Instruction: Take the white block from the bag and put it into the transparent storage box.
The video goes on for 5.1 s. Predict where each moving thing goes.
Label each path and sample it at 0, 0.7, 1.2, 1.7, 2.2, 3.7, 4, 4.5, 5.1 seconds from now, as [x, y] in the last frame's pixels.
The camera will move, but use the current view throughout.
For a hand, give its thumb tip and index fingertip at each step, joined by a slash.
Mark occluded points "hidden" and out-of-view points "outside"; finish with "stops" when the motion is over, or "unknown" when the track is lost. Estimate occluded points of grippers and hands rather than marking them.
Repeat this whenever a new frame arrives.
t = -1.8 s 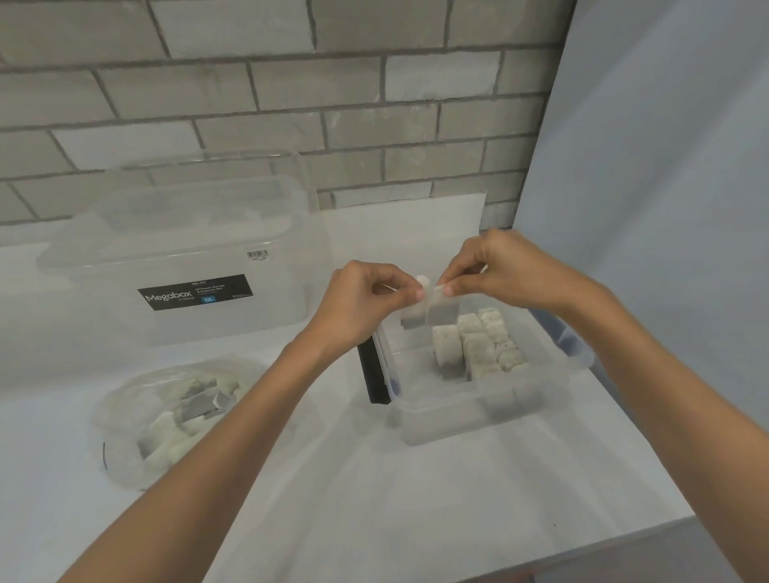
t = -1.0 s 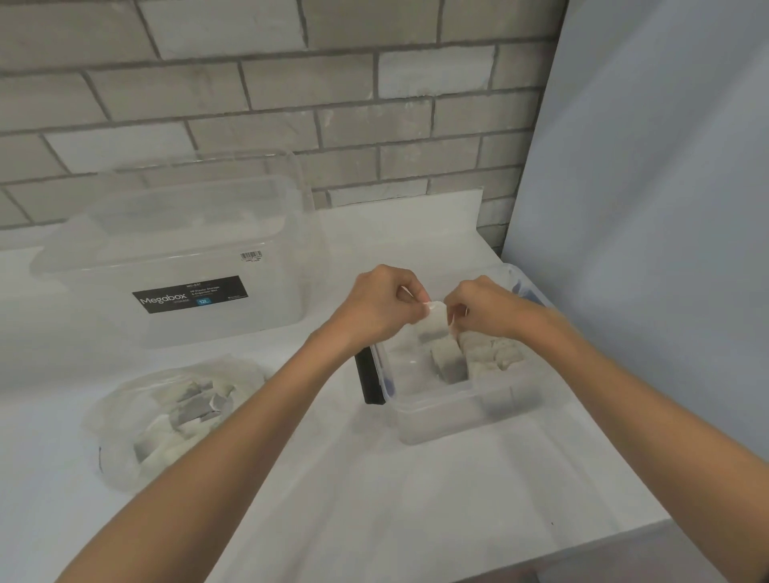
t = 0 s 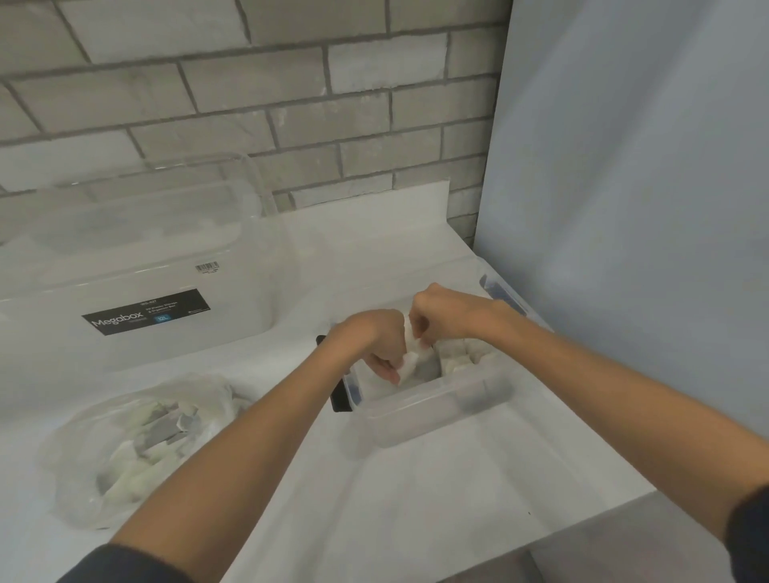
white tea-bag-like block: hidden hidden hidden hidden hidden [73, 440] [53, 428] [25, 426] [39, 436]
left hand: [396, 362]/[403, 359] [409, 356]/[413, 351] [388, 341]/[392, 341] [399, 344]/[396, 343] [211, 359]/[212, 361] [69, 442]/[77, 426] [35, 443]/[30, 433] outside/[14, 413] [3, 438]/[15, 392]
right hand: [426, 343]/[421, 339] [429, 313]/[426, 311] [436, 320]/[431, 323] [436, 305]/[429, 307] [234, 333]/[227, 339] [82, 436]/[88, 436] [47, 428]/[73, 418] [47, 421]/[37, 385] [61, 430]/[46, 415]

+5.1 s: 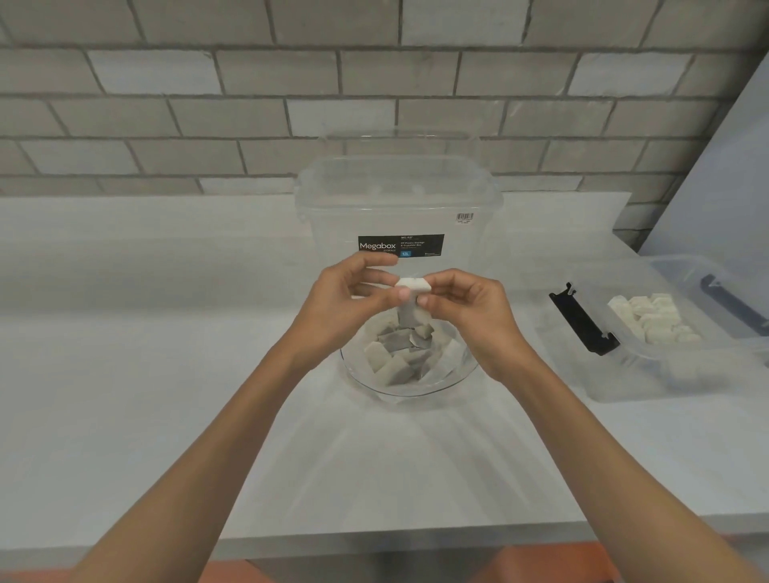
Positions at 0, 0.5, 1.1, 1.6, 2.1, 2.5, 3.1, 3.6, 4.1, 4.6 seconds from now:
white tea-bag-like block: [412, 301] [410, 298] [378, 311] [361, 318] [404, 309] [461, 274] [617, 246] [651, 308] [637, 314] [641, 310]
white tea-bag-like block: hidden hidden hidden [404, 317] [424, 284] [499, 255] [668, 327] [645, 345] [642, 342] [637, 348]
left hand: [407, 292]/[400, 266] [403, 276]/[390, 253] [380, 295]/[383, 295] [346, 303]/[361, 305] [420, 297]/[414, 295] [482, 252]/[471, 262] [621, 230]/[627, 231] [644, 294]/[644, 294] [626, 309]/[629, 301] [630, 290]/[632, 294]
right hand: [419, 302]/[418, 287] [414, 283]/[414, 266] [405, 331]/[394, 320] [419, 325]/[420, 322] [433, 276]/[430, 268] [514, 239]/[510, 234] [670, 311]/[659, 312] [646, 322]/[640, 326] [669, 320]/[647, 324] [635, 342]/[642, 330]

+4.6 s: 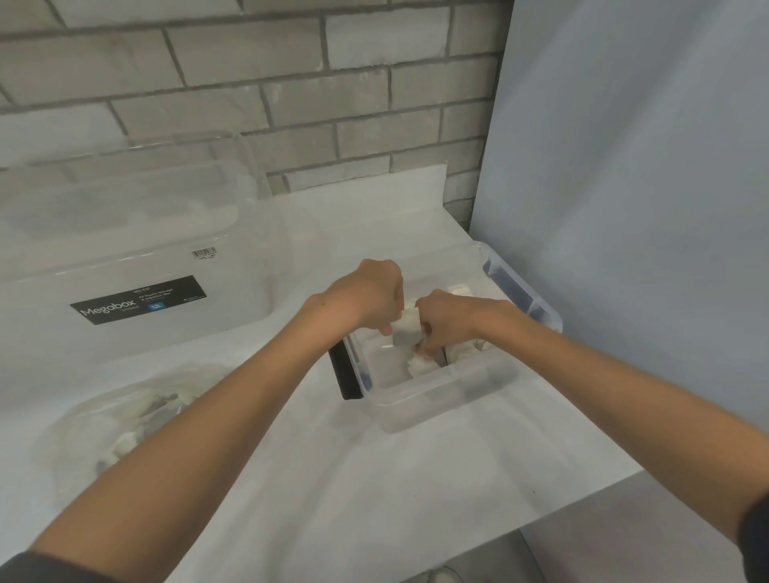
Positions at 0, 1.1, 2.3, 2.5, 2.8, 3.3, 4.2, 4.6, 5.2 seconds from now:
white tea-bag-like block: hidden hidden hidden hidden hidden [137, 439] [62, 408] [77, 406] [27, 426]
left hand: [390, 309]/[397, 311] [422, 356]/[424, 349] [335, 290]/[321, 297] [208, 350]/[198, 359] [78, 457]/[100, 453] [75, 449]/[90, 456] [42, 436]/[83, 422] outside/[46, 381] [9, 401]/[25, 401]
right hand: [424, 352]/[423, 342] [429, 341]/[430, 337] [366, 289]/[358, 291] [236, 341]/[229, 344] [135, 419]/[115, 438] [159, 418]/[155, 430] [74, 407]/[61, 407] [79, 410]/[84, 393] [147, 418]/[133, 422]

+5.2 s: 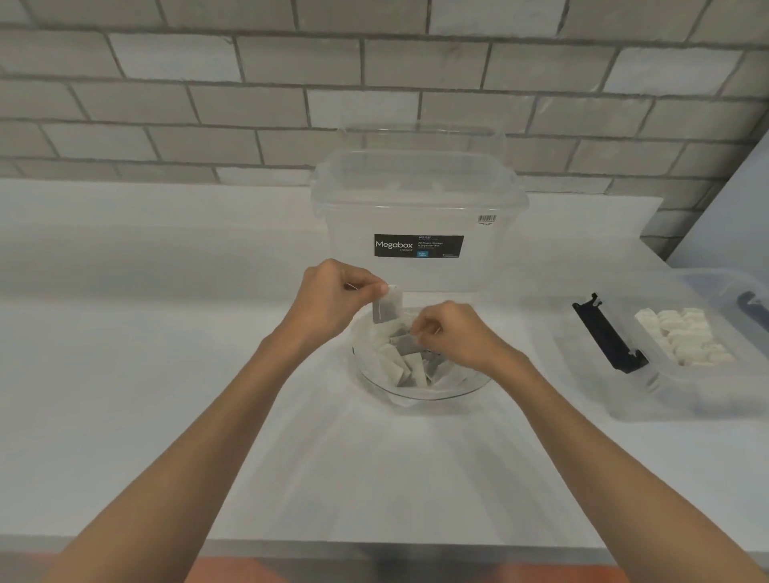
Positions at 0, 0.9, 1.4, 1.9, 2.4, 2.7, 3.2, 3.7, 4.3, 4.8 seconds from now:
white tea-bag-like block: [387, 305] [378, 334] [422, 307] [479, 280] [658, 246] [708, 273] [729, 303] [652, 326] [669, 325] [653, 323]
white tea-bag-like block: hidden [424, 334] [441, 281] [496, 272] [706, 299] [692, 368] stops
left hand: [384, 284]/[390, 287] [357, 313]/[380, 318] [435, 279]/[429, 286] [486, 261]/[485, 262] [638, 231]/[642, 221] [679, 259]/[681, 260] [691, 291]/[694, 292] [615, 306]/[623, 301] [621, 299]/[629, 296] [682, 263]/[653, 258]
right hand: [426, 334]/[413, 334] [443, 322]/[439, 324] [435, 311]/[438, 312] [515, 253]/[507, 244] [710, 282]/[704, 279] [700, 363]/[689, 362] [715, 354]/[690, 356] [727, 329]/[710, 326] [727, 330]/[714, 329] [720, 319]/[709, 318]

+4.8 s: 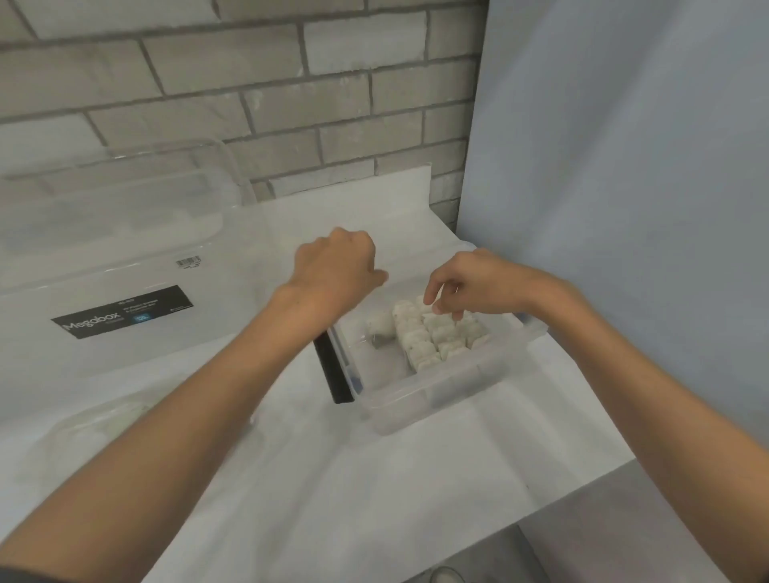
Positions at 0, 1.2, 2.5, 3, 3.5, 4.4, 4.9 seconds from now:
white tea-bag-like block: hidden [107, 497] [8, 475] outside [72, 386] [386, 334] [389, 335]
white tea-bag-like block: hidden hidden [107, 493] [101, 487] [152, 361] [444, 282] [424, 302]
left hand: [385, 262]/[366, 261] [49, 495]/[77, 480] outside/[11, 450] outside [63, 355]/[70, 360] [367, 306]/[378, 307] [369, 301]/[377, 280]
right hand: [434, 308]/[428, 308] [108, 489]/[122, 490] [147, 444]/[118, 446] [113, 467]/[101, 462] [185, 328]/[172, 326] [447, 259]/[444, 266] [423, 283]/[420, 285]

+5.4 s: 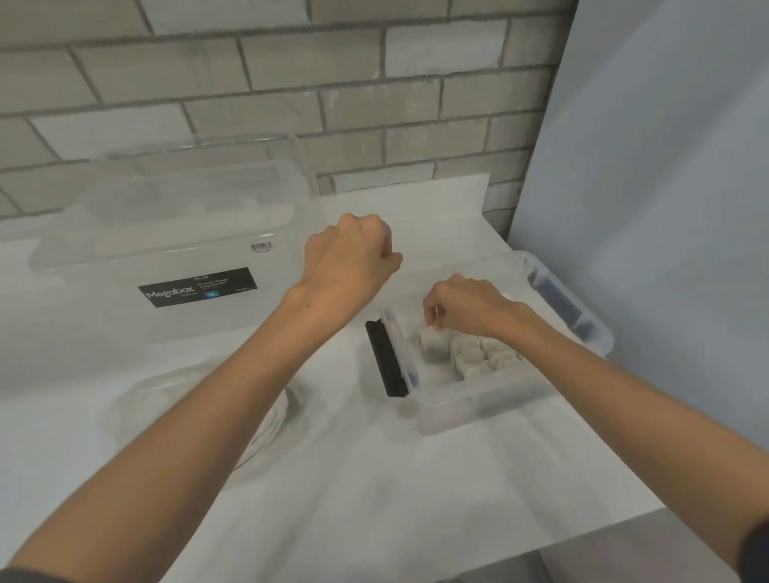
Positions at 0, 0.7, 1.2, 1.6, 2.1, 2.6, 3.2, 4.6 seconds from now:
white tea-bag-like block: [435, 343] [419, 347] hidden hidden hidden hidden hidden hidden
white tea-bag-like block: hidden hidden hidden [164, 446] [161, 425] [133, 422] [105, 440] [49, 452]
left hand: [391, 245]/[383, 250] [321, 300]/[312, 308] [185, 414]/[182, 425] [160, 468]/[162, 408] [172, 441]/[160, 445] [148, 433]/[138, 422] [83, 419]/[101, 421] [20, 444]/[47, 437]
right hand: [436, 318]/[430, 325] [390, 260]/[382, 267] [204, 409]/[185, 424] [205, 451]/[195, 428] [174, 419]/[154, 407] [135, 410]/[132, 406] [95, 418]/[103, 409] [177, 422]/[172, 416]

